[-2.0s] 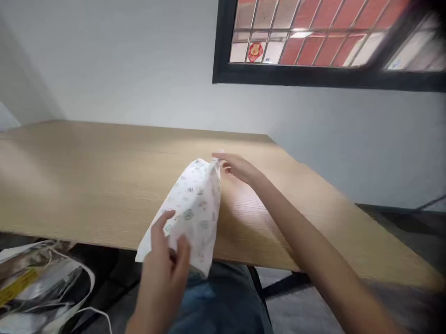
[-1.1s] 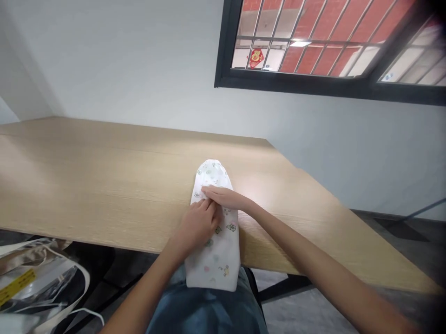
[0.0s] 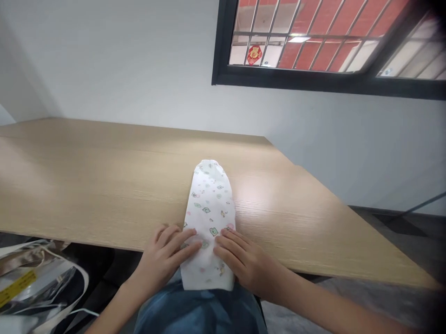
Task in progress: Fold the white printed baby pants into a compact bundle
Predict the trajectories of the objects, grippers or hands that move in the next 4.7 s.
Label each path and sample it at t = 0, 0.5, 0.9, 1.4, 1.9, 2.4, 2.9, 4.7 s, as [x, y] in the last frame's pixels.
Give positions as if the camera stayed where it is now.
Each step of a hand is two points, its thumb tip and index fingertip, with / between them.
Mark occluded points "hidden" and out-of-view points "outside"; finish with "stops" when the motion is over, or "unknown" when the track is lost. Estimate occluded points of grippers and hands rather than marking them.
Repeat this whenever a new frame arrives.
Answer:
white printed baby pants: [210, 221] [212, 219] [214, 217] [215, 219] [214, 219] [215, 222] [214, 218] [360, 289]

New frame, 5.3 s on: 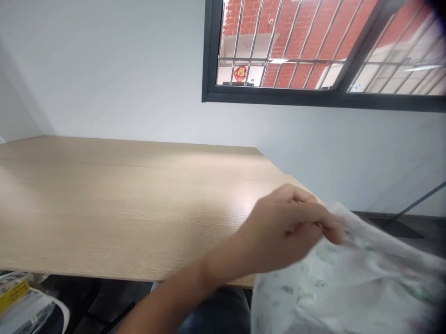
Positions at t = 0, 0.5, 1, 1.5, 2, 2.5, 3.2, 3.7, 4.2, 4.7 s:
white printed baby pants: [345, 283] [219, 229] [213, 226] [211, 223] [208, 223] [213, 222] [211, 221] [181, 229] [200, 228] [214, 231]
left hand: [309, 222]/[337, 247] [189, 176]/[196, 178] [193, 190]/[192, 183] [189, 200]/[193, 197] [175, 288]/[175, 260] [279, 263]/[255, 236] [264, 280]/[263, 277] [178, 268]/[175, 247] [187, 287]/[188, 263] [210, 235]/[212, 230]

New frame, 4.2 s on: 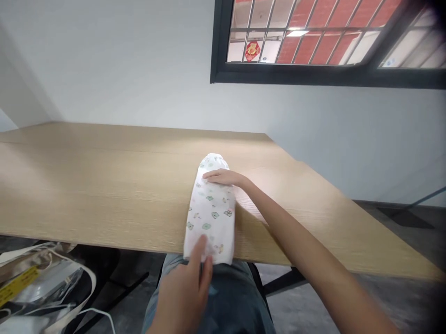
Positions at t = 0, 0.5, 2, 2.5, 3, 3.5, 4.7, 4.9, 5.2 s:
white printed baby pants: [211, 210] [225, 213] [223, 245] [220, 212] [223, 219] [221, 212] [220, 218] [220, 218] [225, 215]
left hand: [201, 260]/[201, 240] [222, 215]/[223, 212] [211, 284]/[215, 277] [210, 178]/[212, 176] [236, 183]/[236, 182] [216, 222]/[224, 205] [209, 217]/[207, 201] [193, 216]/[190, 200] [219, 196]/[216, 200]
right hand: [208, 180]/[201, 179] [210, 195]/[203, 184] unknown

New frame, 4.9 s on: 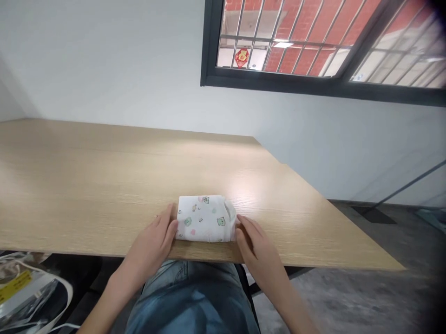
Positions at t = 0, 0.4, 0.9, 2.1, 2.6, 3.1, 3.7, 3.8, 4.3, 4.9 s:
white printed baby pants: [206, 219] [211, 216] [197, 218] [376, 313] [365, 288] [238, 194] [208, 224] [208, 210] stops
left hand: [179, 217]/[177, 202] [206, 197]/[203, 201] [196, 221]/[189, 230] outside [348, 240]/[414, 251] [201, 124]/[197, 105] [181, 182]/[183, 181] [189, 177]/[188, 171] [178, 224]/[184, 212] [196, 245]/[198, 243]
right hand: [237, 230]/[233, 216] [215, 245]/[212, 234] [206, 216]/[207, 208] unknown

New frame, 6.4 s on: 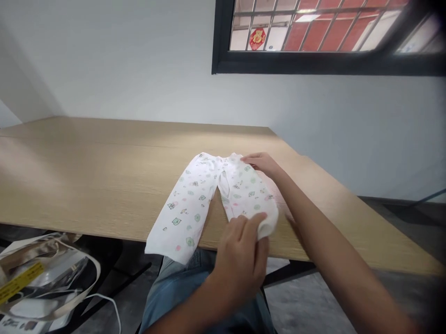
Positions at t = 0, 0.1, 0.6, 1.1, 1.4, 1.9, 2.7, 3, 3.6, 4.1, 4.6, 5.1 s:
white printed baby pants: [215, 197] [213, 195] [186, 207] [222, 215] [217, 206] [216, 208] [219, 242] [217, 212] [217, 216] [215, 213] [218, 225] [217, 209]
left hand: [261, 236]/[263, 214] [246, 231]/[243, 203] [162, 232]/[171, 236] unknown
right hand: [241, 161]/[239, 162] [239, 154]/[235, 155] [198, 171]/[187, 166] [218, 188]/[207, 186] [211, 175]/[205, 170] [214, 224]/[208, 201] [240, 253]/[223, 233] [231, 180]/[223, 173] [201, 294]/[193, 246] [227, 228]/[222, 222] [246, 247]/[235, 234] [224, 202]/[219, 187]

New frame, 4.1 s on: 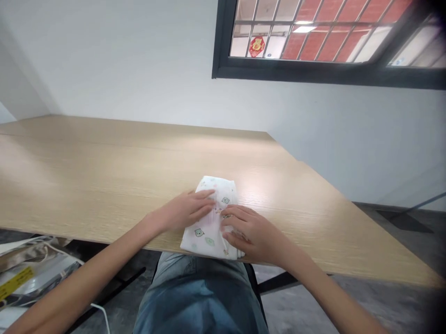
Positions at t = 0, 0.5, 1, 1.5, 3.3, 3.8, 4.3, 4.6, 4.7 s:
white printed baby pants: [213, 218] [216, 232] [215, 214] [216, 214] [421, 310] [419, 291] [228, 214] [209, 218] [210, 217]
left hand: [211, 208]/[219, 201] [202, 248]/[206, 245] [211, 209]/[214, 192] [203, 197]/[200, 182] [410, 293]/[444, 309] [355, 213]/[416, 236] [190, 144]/[205, 160] [183, 172]/[187, 174] [190, 176]/[189, 172]
right hand: [225, 234]/[220, 228] [245, 255]/[234, 241] [222, 208]/[217, 192] [252, 241]/[241, 239] unknown

